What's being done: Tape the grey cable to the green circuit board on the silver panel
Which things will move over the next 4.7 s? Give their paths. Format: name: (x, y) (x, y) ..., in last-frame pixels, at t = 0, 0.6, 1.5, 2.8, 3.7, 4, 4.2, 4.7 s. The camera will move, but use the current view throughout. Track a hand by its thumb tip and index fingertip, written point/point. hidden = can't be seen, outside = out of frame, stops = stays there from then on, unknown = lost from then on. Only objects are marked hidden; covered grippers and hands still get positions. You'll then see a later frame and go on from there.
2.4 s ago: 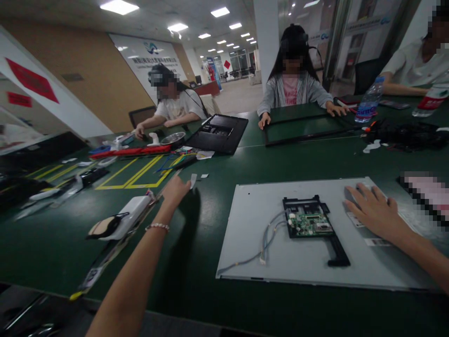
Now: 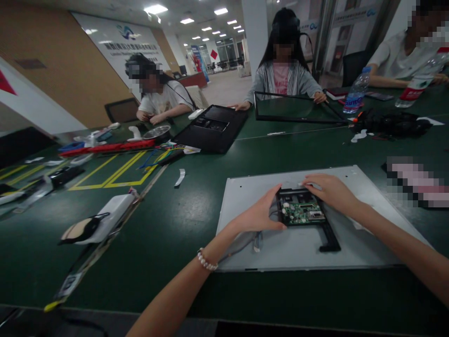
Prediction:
long white tape strip: (180, 177) (180, 177) (180, 177) (181, 179) (265, 226) (266, 226) (263, 224) (266, 228)
left hand: (286, 231)/(284, 184) (287, 232)/(284, 184) (180, 188)/(176, 185) (174, 184)/(169, 186) (254, 216)/(253, 217) (254, 217)/(255, 219) (251, 216)/(252, 216) (261, 222)/(262, 221)
right hand: (308, 186)/(302, 186) (307, 191)/(300, 190) (317, 183)/(310, 182) (315, 187)/(306, 184) (298, 228)/(280, 214) (288, 252)/(271, 239) (286, 257)/(271, 242) (288, 278)/(270, 245)

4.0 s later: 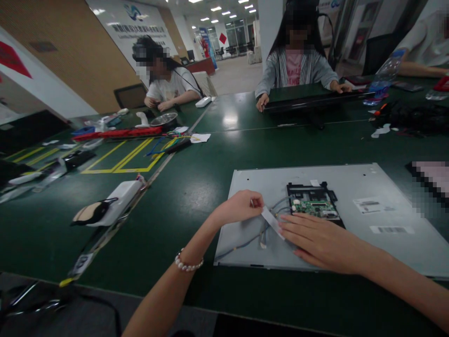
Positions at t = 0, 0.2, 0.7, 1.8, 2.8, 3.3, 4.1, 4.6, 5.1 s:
silver metal panel: (319, 216) (319, 216) (319, 216) (319, 216) (319, 216) (319, 216) (319, 216) (319, 216) (290, 218)
green circuit board in black bracket: (313, 207) (313, 207) (313, 207) (313, 207) (313, 207) (313, 207) (313, 207) (313, 207) (284, 208)
grey cable: (262, 231) (262, 231) (262, 231) (262, 231) (262, 231) (262, 231) (262, 231) (262, 231) (235, 239)
long white tape strip: (274, 223) (271, 220) (274, 224) (278, 229) (278, 229) (279, 229) (274, 223) (274, 223) (249, 228)
short white tape piece: (314, 183) (314, 183) (314, 183) (314, 183) (314, 183) (314, 183) (314, 183) (314, 183) (290, 185)
left hand: (261, 211)/(262, 214) (257, 210)/(259, 210) (268, 217)/(269, 216) (270, 220)/(269, 215) (274, 227)/(270, 216) (273, 223)/(270, 216) (252, 189)/(254, 181) (252, 189)/(253, 182) (259, 189)/(257, 176)
right hand: (296, 251)/(279, 236) (293, 256)/(278, 239) (296, 278)/(277, 242) (288, 293)/(282, 250) (292, 268)/(283, 256) (296, 263)/(284, 255) (387, 211)/(387, 195) unknown

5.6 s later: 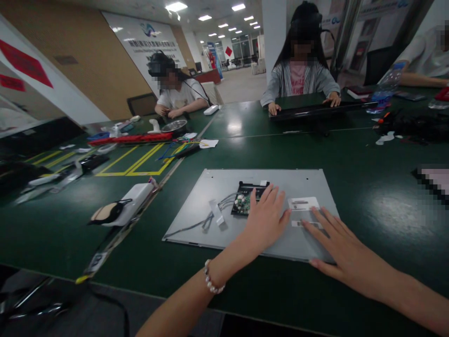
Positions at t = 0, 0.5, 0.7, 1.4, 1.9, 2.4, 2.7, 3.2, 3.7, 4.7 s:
silver metal panel: (256, 212) (235, 205) (229, 204) (224, 202) stops
green circuit board in black bracket: (248, 201) (230, 198) (223, 197) (213, 194) (209, 180) stops
grey cable: (208, 217) (185, 213) (178, 211) (174, 209) (175, 199) (178, 197) (189, 181) stops
long white tape strip: (217, 213) (197, 208) (191, 207) (186, 205) (185, 204) (185, 204) (199, 196) hidden hidden hidden
short white tape piece: (264, 183) (242, 180) (236, 179) (222, 169) (216, 164) (213, 162) stops
left hand: (289, 210)/(286, 195) (280, 209)/(280, 196) (272, 206)/(273, 194) (247, 196)/(242, 180) (221, 178)/(217, 174) (221, 177)/(212, 170) (199, 196)/(194, 189) (174, 173)/(176, 170) (205, 164)/(206, 165) (210, 159)/(208, 160)
right hand: (312, 261)/(304, 223) (282, 256)/(274, 214) (275, 256)/(266, 215) (266, 248)/(258, 215) stops

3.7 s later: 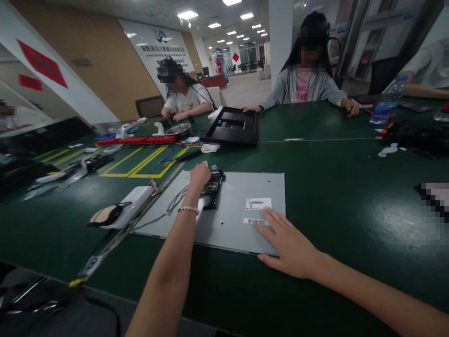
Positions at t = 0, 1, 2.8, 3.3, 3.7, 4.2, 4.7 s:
silver metal panel: (220, 210) (220, 210) (225, 213) (233, 218) (254, 221) (259, 221) (287, 225)
green circuit board in black bracket: (210, 185) (210, 185) (210, 187) (216, 192) (232, 193) (235, 193) (258, 196)
grey cable: (173, 202) (173, 202) (168, 203) (148, 230) (192, 215) (195, 216) (217, 223)
left hand: (205, 170)/(206, 170) (211, 164)/(209, 165) (179, 187)/(178, 184) (174, 186)/(177, 183) (181, 187)/(185, 186) (195, 190)/(189, 198) (216, 189)/(207, 198)
right hand: (259, 261)/(255, 224) (260, 261)/(255, 225) (270, 266)/(262, 230) (307, 200)/(305, 185) (342, 198)/(333, 188) (348, 200)/(337, 189) (375, 205)/(370, 191)

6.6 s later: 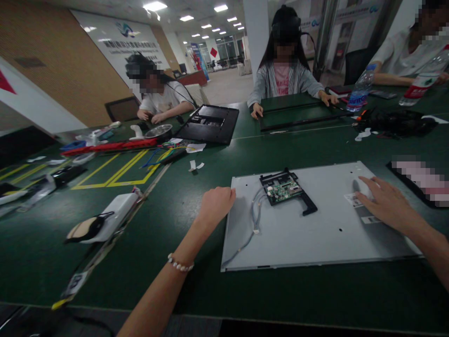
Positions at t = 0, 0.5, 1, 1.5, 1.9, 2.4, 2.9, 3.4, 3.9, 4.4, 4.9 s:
green circuit board in black bracket: (283, 189) (284, 189) (301, 197) (305, 199) (302, 201) (304, 204) (305, 206) (304, 205) (303, 207) stops
grey cable: (254, 221) (257, 224) (273, 229) (273, 229) (266, 227) (266, 225) (260, 227) stops
left hand: (235, 191)/(230, 200) (274, 206)/(265, 170) (284, 211)/(277, 173) (293, 223)/(286, 180) (288, 229)/(281, 181) (289, 230)/(284, 184) unknown
right hand: (358, 193)/(360, 179) (328, 197)/(321, 178) (316, 205)/(307, 174) (320, 211)/(309, 180) (314, 217)/(303, 186) (321, 217)/(310, 181) (324, 218)/(312, 181) (327, 220)/(314, 182) (324, 222)/(312, 182) (326, 198)/(315, 180) (323, 202)/(312, 184)

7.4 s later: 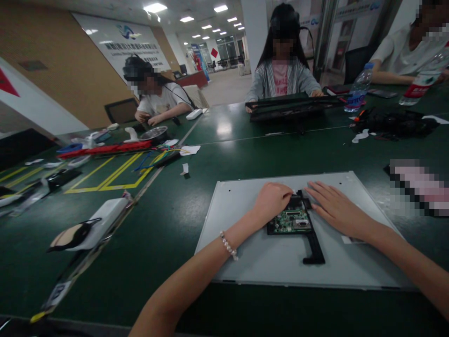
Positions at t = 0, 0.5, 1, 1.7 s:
right hand: (314, 208)/(304, 189) (314, 208)/(305, 190) (314, 209)/(305, 190) (309, 218)/(298, 193)

